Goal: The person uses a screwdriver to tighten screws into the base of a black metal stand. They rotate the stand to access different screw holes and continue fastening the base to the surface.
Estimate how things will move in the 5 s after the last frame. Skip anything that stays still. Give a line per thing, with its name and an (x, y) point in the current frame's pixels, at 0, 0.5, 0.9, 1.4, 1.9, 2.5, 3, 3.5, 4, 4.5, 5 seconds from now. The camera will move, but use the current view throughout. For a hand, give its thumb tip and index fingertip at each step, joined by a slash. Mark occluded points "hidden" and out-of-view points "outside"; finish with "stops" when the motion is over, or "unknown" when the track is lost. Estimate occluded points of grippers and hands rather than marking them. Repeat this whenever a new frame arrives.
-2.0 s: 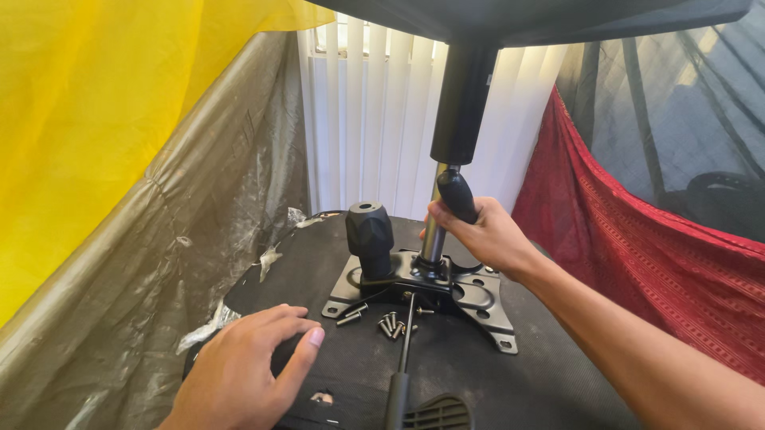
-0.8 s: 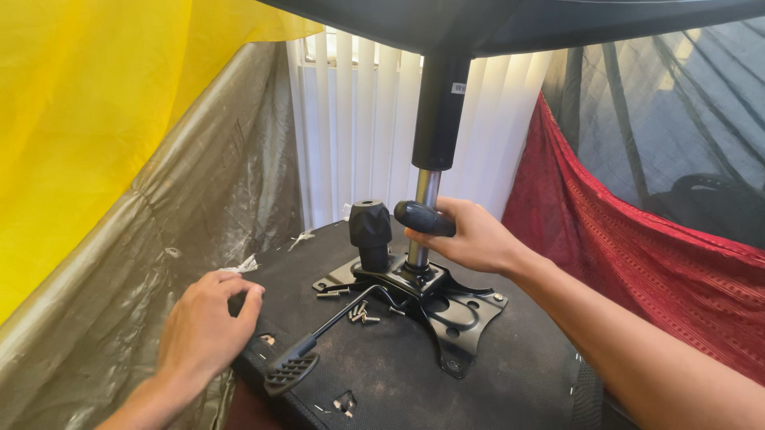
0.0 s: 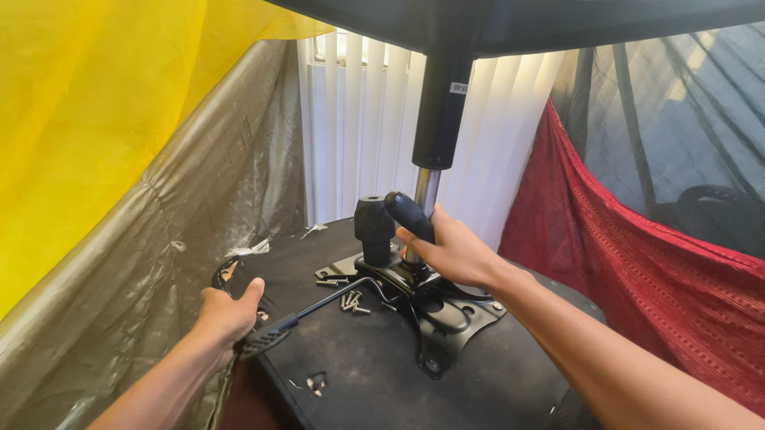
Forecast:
black-handled screwdriver: (412, 221) (404, 230) (409, 235) (444, 253) (533, 232) (523, 233) (523, 250) stops
black office chair with metal stand: (414, 270) (410, 281) (408, 280) (432, 283) (448, 276) stops
silver screw: (496, 306) (496, 306) (496, 306) (496, 306) (496, 306) (496, 306) (505, 350) stops
left hand: (260, 280)/(221, 296) (276, 252)/(276, 274) (280, 250)/(281, 266) (254, 209)/(266, 218) (468, 292)/(468, 288) (504, 307)/(509, 301) (505, 327)/(512, 322) (506, 331)/(509, 324) (508, 324)/(513, 329) (504, 318)/(513, 323) (508, 321)/(515, 332)
right hand: (399, 232)/(412, 220) (400, 244)/(418, 235) (402, 246)/(422, 239) (421, 261)/(428, 251) (529, 208)/(491, 223) (552, 196)/(504, 205) (562, 202)/(504, 220) (558, 201)/(507, 215) (535, 206)/(491, 221) (548, 210)/(499, 215) (549, 210)/(508, 225)

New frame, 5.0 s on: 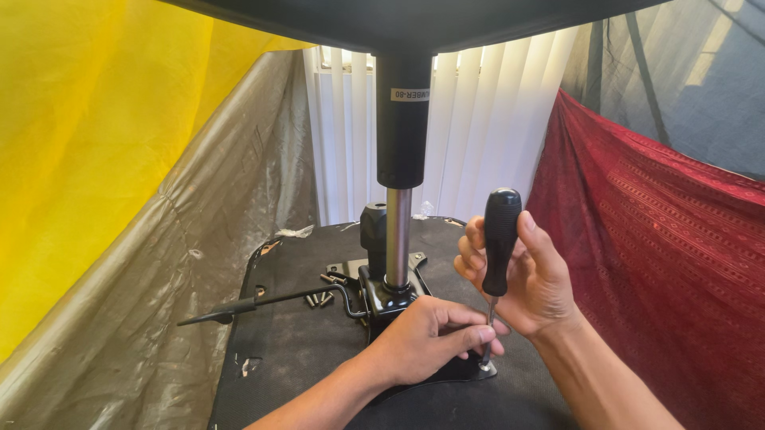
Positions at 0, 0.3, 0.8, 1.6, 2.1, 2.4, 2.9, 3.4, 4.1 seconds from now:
left hand: (490, 332)/(500, 344) (489, 333)/(497, 338) (489, 337)/(495, 337) (486, 335)/(495, 333) (485, 338)/(492, 334) (485, 332)/(496, 334) (486, 333)/(489, 337) (483, 330)/(493, 329) (485, 331)/(486, 330)
right hand: (530, 214)/(487, 230) (529, 201)/(466, 227) (511, 204)/(485, 237) (542, 203)/(492, 237) (541, 201)/(479, 220) (520, 206)/(481, 240) (538, 202)/(480, 223) (534, 204)/(464, 225) (531, 203)/(474, 220)

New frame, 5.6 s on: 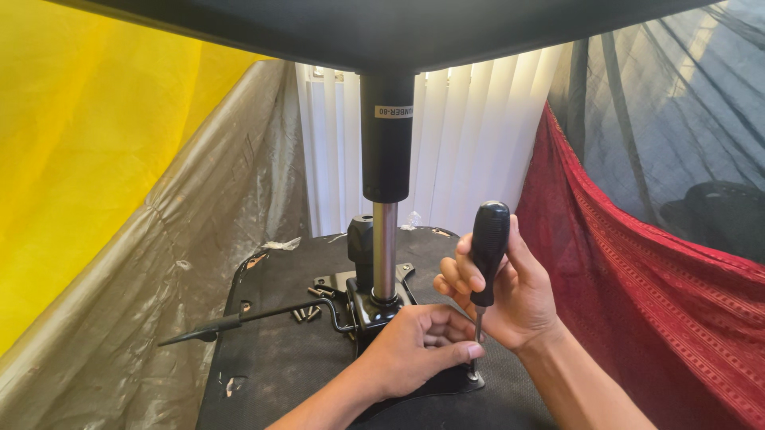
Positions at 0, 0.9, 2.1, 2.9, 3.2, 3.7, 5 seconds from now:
right hand: (517, 216)/(463, 249) (529, 219)/(471, 234) (513, 217)/(449, 240) (517, 216)/(457, 254) (515, 216)/(455, 252) (518, 218)/(461, 234) (529, 224)/(469, 250)

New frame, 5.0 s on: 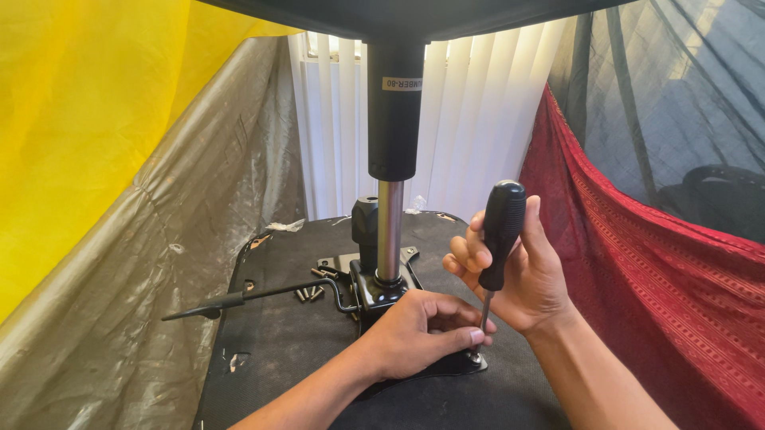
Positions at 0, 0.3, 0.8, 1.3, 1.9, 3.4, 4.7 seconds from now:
left hand: (478, 335)/(489, 330) (479, 336)/(490, 330) (478, 337)/(488, 329) (482, 341)/(485, 329) (480, 339)/(478, 330) (476, 338)/(471, 329) (477, 335)/(484, 330)
right hand: (539, 199)/(478, 225) (545, 200)/(478, 219) (539, 194)/(474, 227) (534, 198)/(465, 230) (513, 199)/(475, 234) (530, 202)/(471, 221) (535, 200)/(467, 221)

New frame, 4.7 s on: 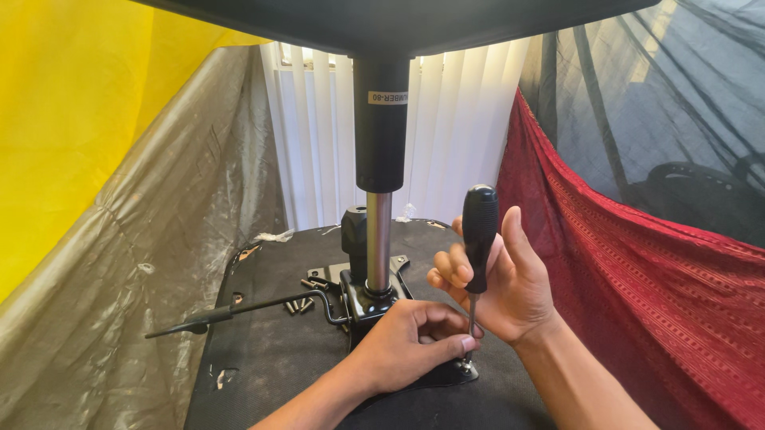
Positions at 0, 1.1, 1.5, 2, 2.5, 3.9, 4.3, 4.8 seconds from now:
right hand: (522, 207)/(457, 230) (522, 212)/(463, 233) (526, 207)/(465, 238) (524, 211)/(459, 229) (529, 208)/(461, 226) (514, 208)/(459, 228) (511, 213)/(445, 227) (543, 210)/(476, 230)

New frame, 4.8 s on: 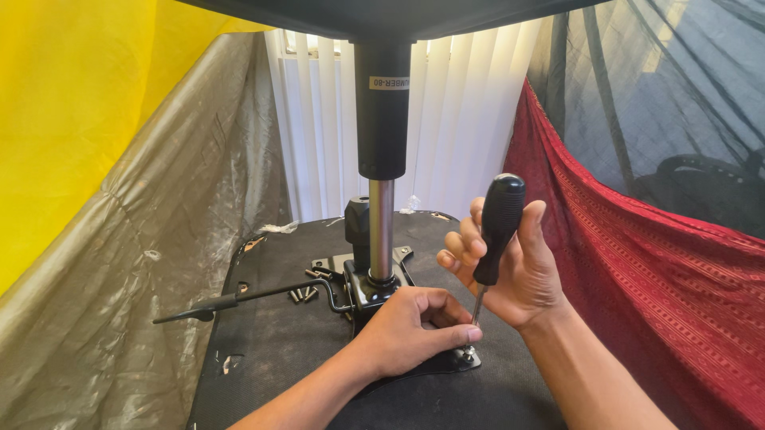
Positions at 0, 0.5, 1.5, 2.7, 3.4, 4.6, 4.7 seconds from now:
black-handled screwdriver: (493, 250) (483, 246) (486, 237) (480, 240) (482, 240) (466, 243) (463, 242)
left hand: (474, 335)/(467, 332) (471, 331)/(483, 326) (477, 334)/(476, 327) (476, 325)/(468, 319) (466, 328)/(480, 322) (463, 315)/(476, 312) (462, 312)/(472, 307)
right hand: (549, 198)/(481, 218) (490, 201)/(464, 230) (521, 188)/(467, 206) (513, 195)/(452, 210) (516, 193)/(466, 208) (496, 200)/(433, 217) (497, 202)/(432, 211)

